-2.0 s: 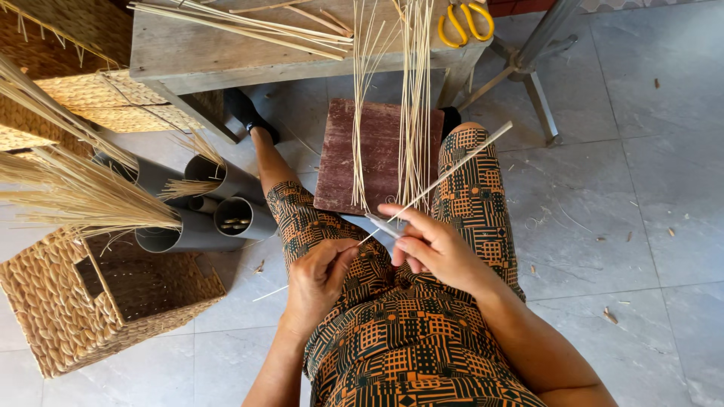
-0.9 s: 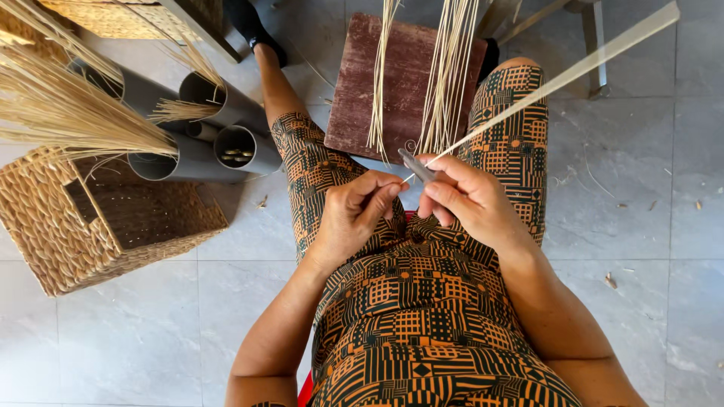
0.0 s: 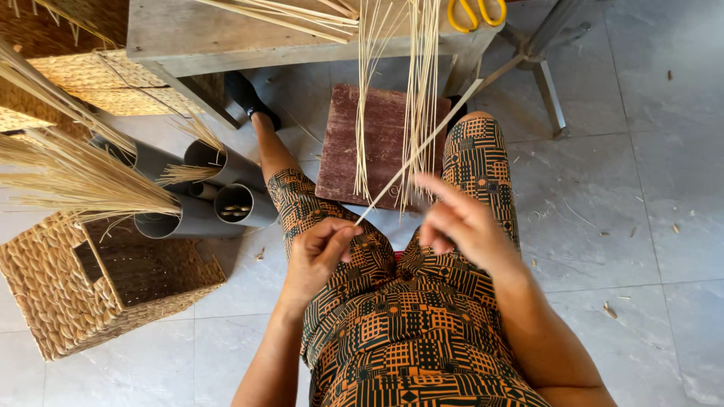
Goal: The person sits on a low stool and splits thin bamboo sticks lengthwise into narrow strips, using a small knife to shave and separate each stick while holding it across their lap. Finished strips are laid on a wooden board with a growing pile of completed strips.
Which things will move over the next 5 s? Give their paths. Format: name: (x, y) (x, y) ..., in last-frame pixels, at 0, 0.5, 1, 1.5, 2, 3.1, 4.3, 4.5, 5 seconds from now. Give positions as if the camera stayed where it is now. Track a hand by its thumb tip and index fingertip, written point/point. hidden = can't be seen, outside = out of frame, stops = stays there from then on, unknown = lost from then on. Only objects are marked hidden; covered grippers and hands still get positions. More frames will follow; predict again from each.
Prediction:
small black-handled knife: (449, 222) (450, 209) (518, 185) (444, 213) (541, 175) (503, 184) (440, 212) (440, 212) (448, 204)
thin bamboo strip: (405, 167) (437, 183) (413, 172) (453, 171) (382, 183) (338, 129) (470, 171) (457, 166) (437, 176)
left hand: (349, 230)/(357, 232) (367, 241)/(373, 243) (356, 235)/(363, 238) (384, 232)/(392, 235) (335, 239)/(342, 241) (315, 214)/(322, 211) (380, 218)/(381, 203) (393, 227)/(396, 221) (372, 237)/(377, 241)
right hand: (435, 212)/(420, 181) (441, 198)/(425, 179) (515, 164)/(509, 131) (436, 202)/(419, 188) (541, 155)/(533, 130) (503, 163)/(491, 145) (434, 197)/(414, 185) (432, 197)/(414, 182) (442, 190)/(425, 173)

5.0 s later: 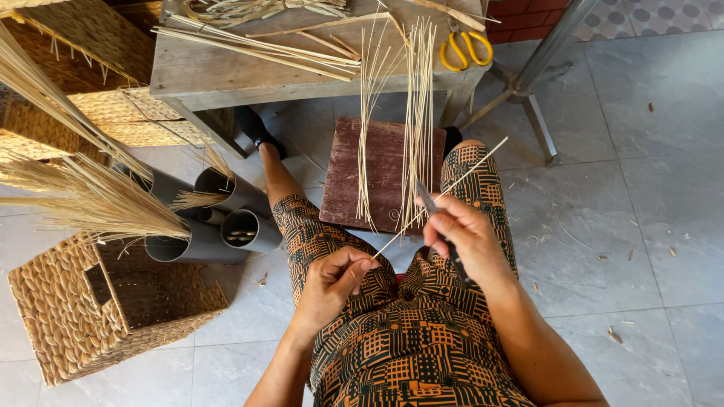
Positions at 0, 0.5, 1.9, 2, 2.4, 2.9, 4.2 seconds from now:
small black-handled knife: (441, 230) (505, 205) (407, 243) (410, 238) (487, 211) (404, 247) (444, 241)
thin bamboo strip: (430, 203) (396, 218) (416, 203) (419, 201) (408, 231) (423, 198) (420, 189)
left hand: (368, 262)/(374, 266) (347, 266)/(352, 270) (367, 257)/(373, 261) (368, 258)/(373, 263) (351, 273)/(356, 277) (371, 255)/(377, 255) (369, 251)/(376, 247)
right hand: (435, 216)/(419, 200) (508, 180)/(495, 160) (407, 243)/(391, 223) (408, 234)/(390, 224) (485, 188)/(472, 177) (404, 247)/(388, 227) (431, 234)/(416, 206)

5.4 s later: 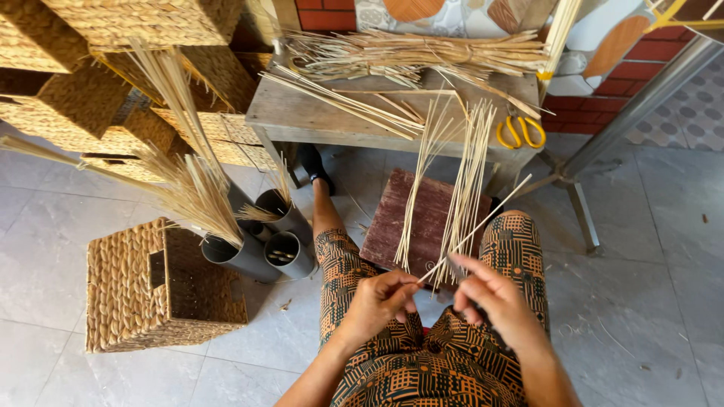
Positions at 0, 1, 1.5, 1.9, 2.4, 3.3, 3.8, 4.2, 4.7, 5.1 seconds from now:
small black-handled knife: (469, 288) (558, 275) (455, 288) (528, 282) (457, 292) (512, 295) (497, 294) (524, 285) (461, 287) (545, 291)
thin bamboo strip: (464, 241) (446, 268) (476, 250) (446, 278) (470, 250) (437, 253) (463, 276) (411, 255) (443, 272) (395, 260)
left hand: (414, 286)/(421, 285) (391, 303)/(397, 305) (421, 291)/(428, 295) (387, 304)/(394, 309) (417, 291)/(423, 295) (388, 294)/(395, 299) (398, 309)/(405, 316) (366, 299)/(373, 302) (385, 309)/(392, 314) (353, 306)/(359, 309)
right hand: (469, 284)/(456, 260) (554, 249)/(547, 232) (455, 284)/(441, 270) (527, 259)/(514, 243) (459, 287)/(446, 265) (510, 275)/(501, 248) (494, 275)/(480, 261) (523, 270)/(514, 247) (459, 282)/(446, 272) (544, 265)/(532, 244)

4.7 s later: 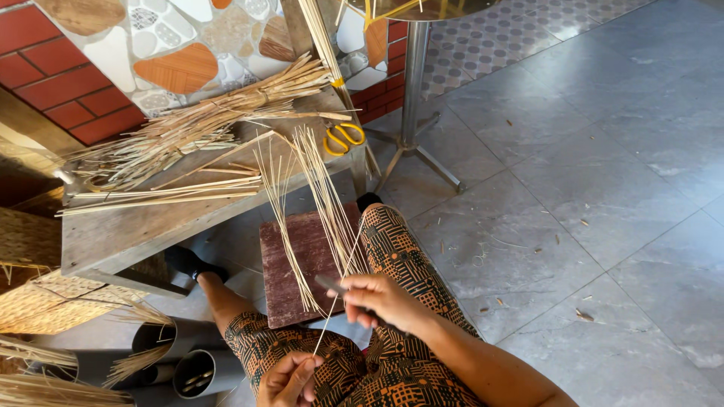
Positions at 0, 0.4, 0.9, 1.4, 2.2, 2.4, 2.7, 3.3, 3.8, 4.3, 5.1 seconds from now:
small black-handled knife: (353, 298) (414, 257) (350, 320) (415, 256) (380, 296) (414, 259) (386, 308) (400, 282) (396, 290) (348, 320) (353, 314)
thin bamboo strip: (337, 294) (298, 308) (344, 282) (328, 307) (352, 294) (355, 313) (330, 288) (355, 314) (118, 390) (328, 320) (348, 297)
left hand: (310, 361)/(321, 361) (281, 381)/(290, 379) (320, 355)/(331, 357) (302, 378)/(313, 381) (319, 365)/(330, 369) (318, 381)/(328, 387) (313, 363)/(324, 364) (319, 386)/(329, 392) (153, 383)/(154, 372) (320, 335)/(324, 330) (324, 351)/(328, 344)
right hand: (348, 296)/(334, 295) (400, 238)/(384, 227) (344, 316)/(329, 316) (404, 239)/(391, 232) (369, 285)/(353, 283) (404, 242)/(391, 234) (372, 297)/(353, 285) (384, 265)/(372, 260) (385, 279)/(368, 274) (345, 319)/(330, 315) (350, 313)/(335, 311)

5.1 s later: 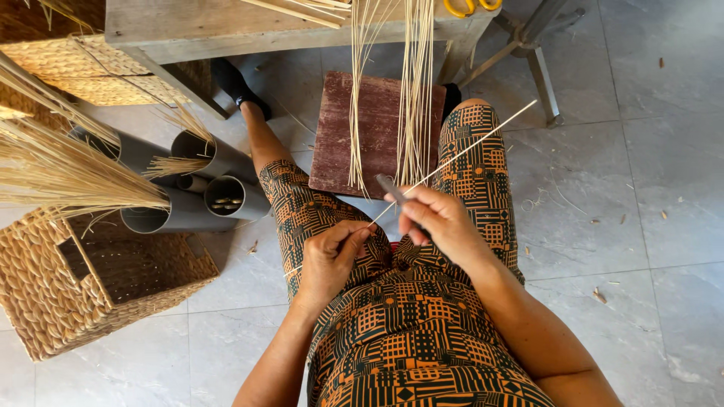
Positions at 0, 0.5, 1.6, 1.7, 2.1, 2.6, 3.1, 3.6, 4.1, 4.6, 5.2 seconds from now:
small black-handled knife: (407, 209) (501, 182) (436, 222) (401, 231) (443, 205) (479, 203) (436, 205) (524, 179) (455, 182) (451, 195) (446, 194)
thin bamboo strip: (409, 190) (359, 213) (397, 185) (407, 189) (408, 199) (381, 177) (419, 190) (383, 199) (370, 138) (408, 89) hidden
left hand: (366, 232)/(372, 227) (332, 242)/(338, 237) (352, 229)/(360, 224) (364, 229)/(374, 227) (366, 242)/(374, 241) (340, 237)/(354, 241) (373, 242)/(382, 249) (335, 250)/(347, 257) (371, 164)/(377, 153) (413, 101)/(410, 95) (363, 98)/(347, 97)
right hand: (406, 207)/(389, 198) (501, 157)/(489, 142) (430, 210)/(413, 184) (402, 226)/(383, 201) (438, 189)/(421, 178) (475, 181)/(461, 157) (430, 196)/(412, 185) (524, 155)/(513, 139) (451, 164)/(435, 153) (450, 177)/(435, 167) (444, 179)/(428, 168)

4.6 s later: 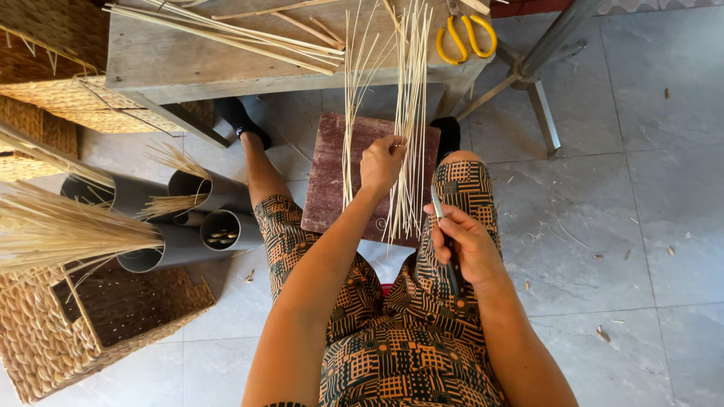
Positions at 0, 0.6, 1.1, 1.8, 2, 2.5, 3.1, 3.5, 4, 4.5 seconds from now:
small black-handled knife: (445, 240) (439, 239) (440, 238) (444, 233) (441, 233) (396, 253) (502, 222) (440, 268) (412, 260) (471, 244)
thin bamboo strip: hidden hidden (348, 127) (338, 160) (338, 197) (397, 218) (391, 258) (394, 238) (414, 229) (407, 251)
left hand: (407, 142)/(405, 135) (357, 137)/(341, 137) (350, 137)/(344, 139) (339, 159)/(340, 160) (338, 198)/(341, 196) (361, 277)/(356, 274) (337, 301)/(338, 298) (361, 282)/(369, 282) (365, 286)/(371, 288) (343, 305)/(349, 305)
right hand: (443, 222)/(429, 211) (437, 224)/(421, 211) (438, 222)/(422, 208) (438, 217)/(424, 207) (436, 216)/(421, 206) (391, 252)/(377, 230) (506, 198)/(493, 180) (433, 257)/(411, 228) (409, 257)/(393, 244) (467, 228)/(454, 206)

